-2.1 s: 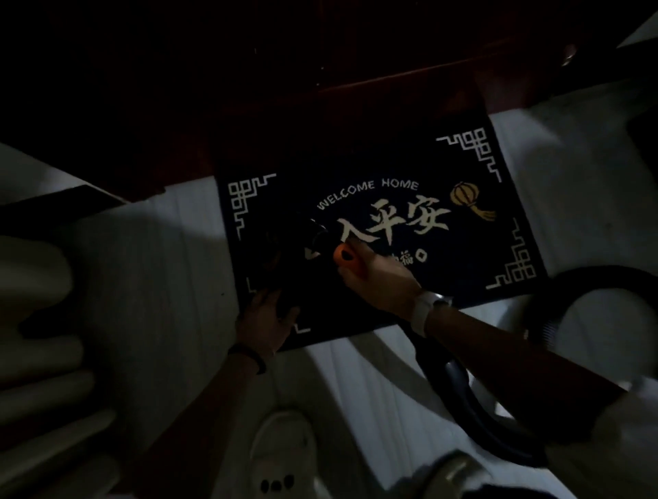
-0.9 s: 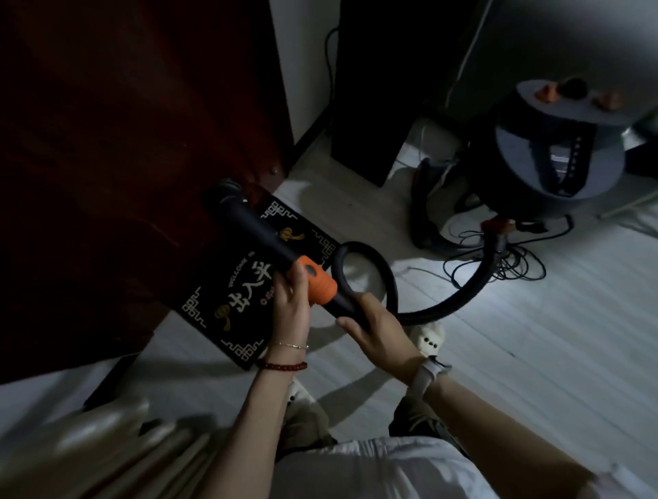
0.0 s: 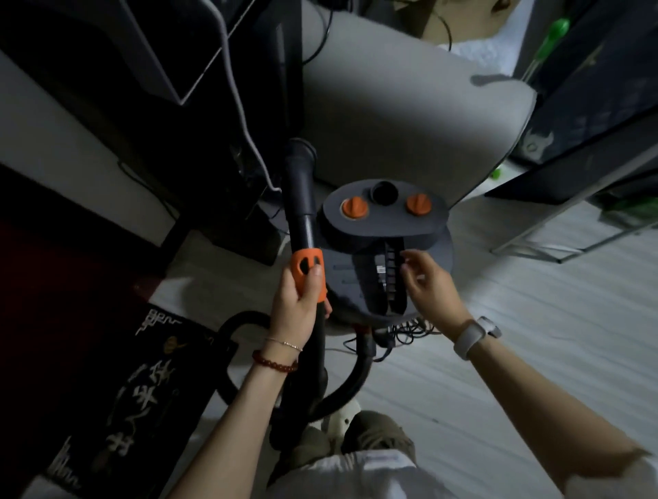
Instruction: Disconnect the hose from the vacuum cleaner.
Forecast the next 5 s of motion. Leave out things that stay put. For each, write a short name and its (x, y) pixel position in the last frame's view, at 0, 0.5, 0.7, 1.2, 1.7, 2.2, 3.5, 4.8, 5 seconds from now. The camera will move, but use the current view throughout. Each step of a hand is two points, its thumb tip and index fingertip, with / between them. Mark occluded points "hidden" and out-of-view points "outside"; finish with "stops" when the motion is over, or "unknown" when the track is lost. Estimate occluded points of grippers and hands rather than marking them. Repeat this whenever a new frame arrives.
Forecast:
black vacuum hose with orange-collared nozzle: (311, 345) (360, 273) (376, 264) (358, 270) (325, 278) (321, 278) (490, 378) (539, 338) (529, 320)
left hand: (318, 264)/(317, 269) (359, 209)/(361, 209) (372, 196)/(370, 202) (347, 208)/(350, 211) (313, 209)/(315, 215) (314, 207)/(313, 216) (446, 436)/(442, 420) (556, 389)/(503, 360) (536, 373)/(488, 345)
right hand: (403, 264)/(401, 254) (412, 198)/(421, 207) (414, 199)/(422, 205) (403, 200)/(406, 187) (352, 205)/(356, 195) (355, 208)/(353, 192) (480, 375)/(504, 365) (581, 264)/(553, 281) (568, 243)/(553, 258)

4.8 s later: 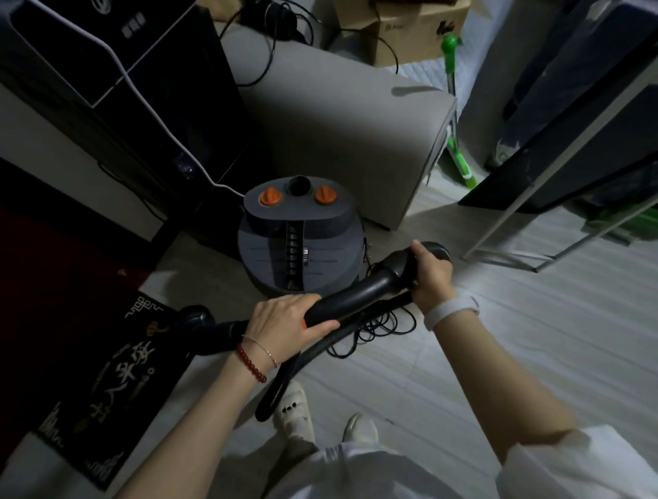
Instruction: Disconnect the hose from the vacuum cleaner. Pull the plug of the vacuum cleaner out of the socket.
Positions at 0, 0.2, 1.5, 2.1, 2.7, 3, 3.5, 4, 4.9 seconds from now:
black vacuum hose with orange-collared nozzle: (365, 291) (354, 270) (116, 296) (118, 443) outside outside (339, 343) (327, 302) (314, 302)
left hand: (341, 320)/(324, 305) (331, 308)/(318, 294) (150, 351)/(151, 356) (171, 478)/(165, 475) (183, 462)/(175, 415) (265, 447)/(277, 397) (320, 351)/(304, 328) (298, 314)/(274, 300) (312, 309)/(276, 301)
right hand: (409, 231)/(410, 253) (403, 214)/(404, 231) (137, 287)/(170, 271) (138, 410)/(169, 351) outside/(213, 451) (279, 496)/(284, 427) (352, 345)/(348, 315) (352, 309)/(346, 288) (335, 321)/(325, 299)

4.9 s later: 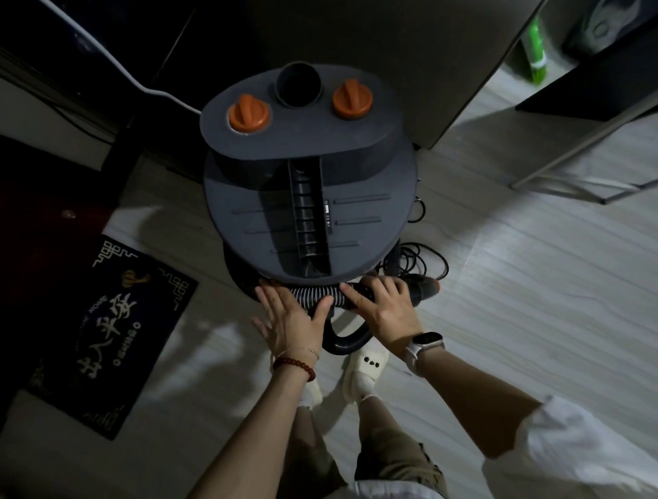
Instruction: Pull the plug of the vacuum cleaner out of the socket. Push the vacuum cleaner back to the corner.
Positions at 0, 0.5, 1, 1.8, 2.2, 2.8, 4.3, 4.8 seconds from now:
grey canister vacuum cleaner: (308, 180) (307, 180) (313, 213) (334, 280) (577, 373) stops
black vacuum hose with orange-collared nozzle: (331, 296) (425, 366) stops
black power cord with plug: (422, 259) (422, 259) (422, 259) (422, 259) (422, 259) (369, 169) (378, 124) (440, 64)
left hand: (326, 293)/(270, 278) (247, 231)/(215, 198) (256, 212)/(248, 151) (263, 245)/(277, 211) (249, 78)/(261, 63) (308, 128)/(314, 116) (328, 146)/(319, 152) (341, 83)/(347, 73)
right hand: (359, 306)/(345, 276) (281, 199)/(324, 147) (318, 243)/(353, 207) (318, 275)/(351, 240) (275, 112)/(299, 99) (335, 137)/(346, 125) (364, 103)/(366, 110) outside/(416, 10)

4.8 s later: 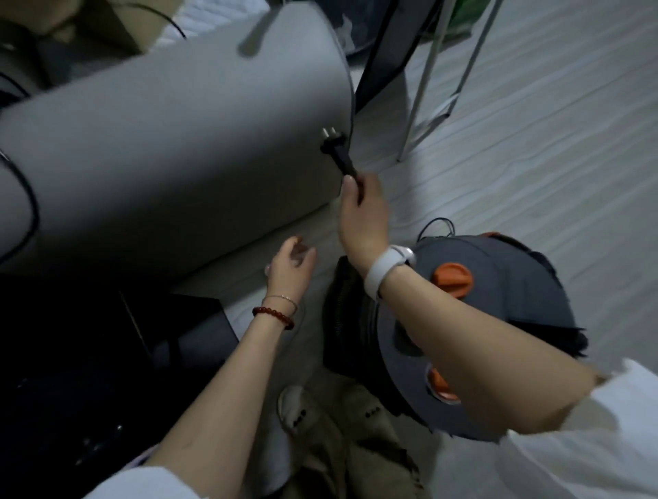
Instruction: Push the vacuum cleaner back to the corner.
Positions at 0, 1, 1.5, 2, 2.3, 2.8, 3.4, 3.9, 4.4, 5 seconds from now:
black power cord with plug: (352, 175) outside outside outside outside outside outside outside outside outside
left hand: (316, 248)/(302, 235) outside outside outside outside outside outside outside outside outside
right hand: (348, 174)/(342, 180) (657, 192)/(643, 163) outside outside outside outside outside (400, 436)/(370, 424) (422, 446)/(404, 429) (331, 386)/(309, 375)

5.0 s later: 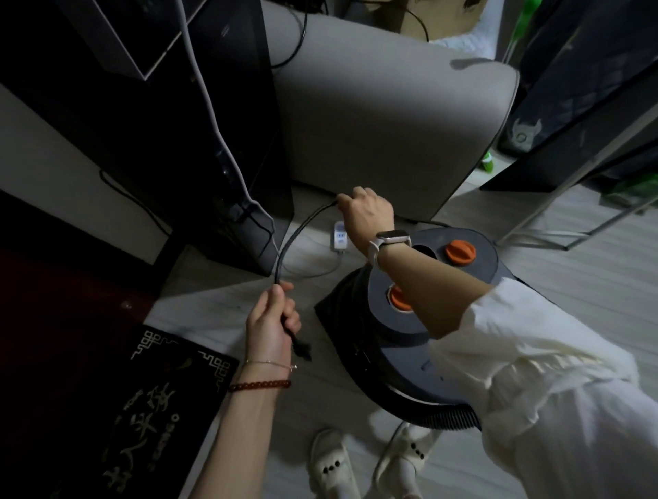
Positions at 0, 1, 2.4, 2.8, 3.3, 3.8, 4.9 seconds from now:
grey canister vacuum cleaner: (416, 329) (416, 329) (416, 329) (416, 329) (444, 296) (433, 278) (476, 332)
black power cord with plug: (303, 224) (379, 369) (527, 382) (527, 382) (536, 309) (530, 272) outside
left hand: (277, 285)/(290, 288) (320, 289)/(335, 289) (386, 398)/(389, 386) (402, 398)/(393, 387) (466, 346)/(449, 311) (446, 318)/(434, 275) (469, 339)/(469, 306)
right hand: (349, 204)/(342, 196) (437, 415)/(429, 418) (531, 387)/(529, 385) (515, 376)/(526, 376) (525, 342)/(529, 351) (520, 309)/(519, 311) (506, 344)/(522, 330)

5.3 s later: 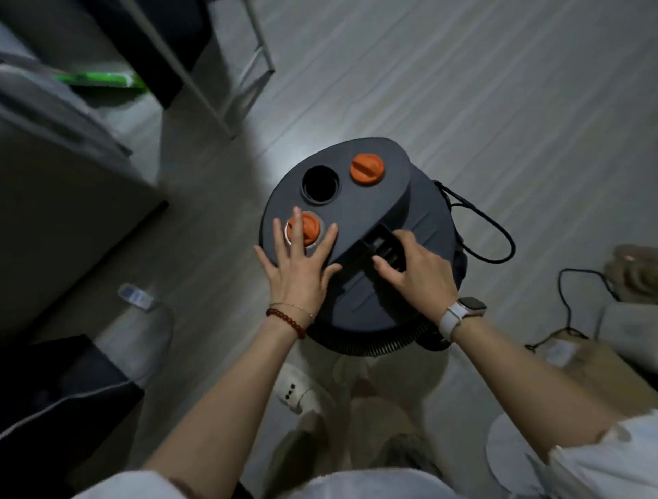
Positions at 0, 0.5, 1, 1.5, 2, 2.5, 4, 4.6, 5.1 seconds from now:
grey canister vacuum cleaner: (358, 242) (531, 184) (578, 98) outside outside outside outside outside outside
left hand: (337, 260)/(332, 219) (526, 174)/(549, 145) (566, 70)/(620, 43) outside outside outside outside outside outside
right hand: (373, 255)/(392, 231) (573, 186)/(596, 179) (606, 84)/(628, 102) outside outside outside outside outside outside

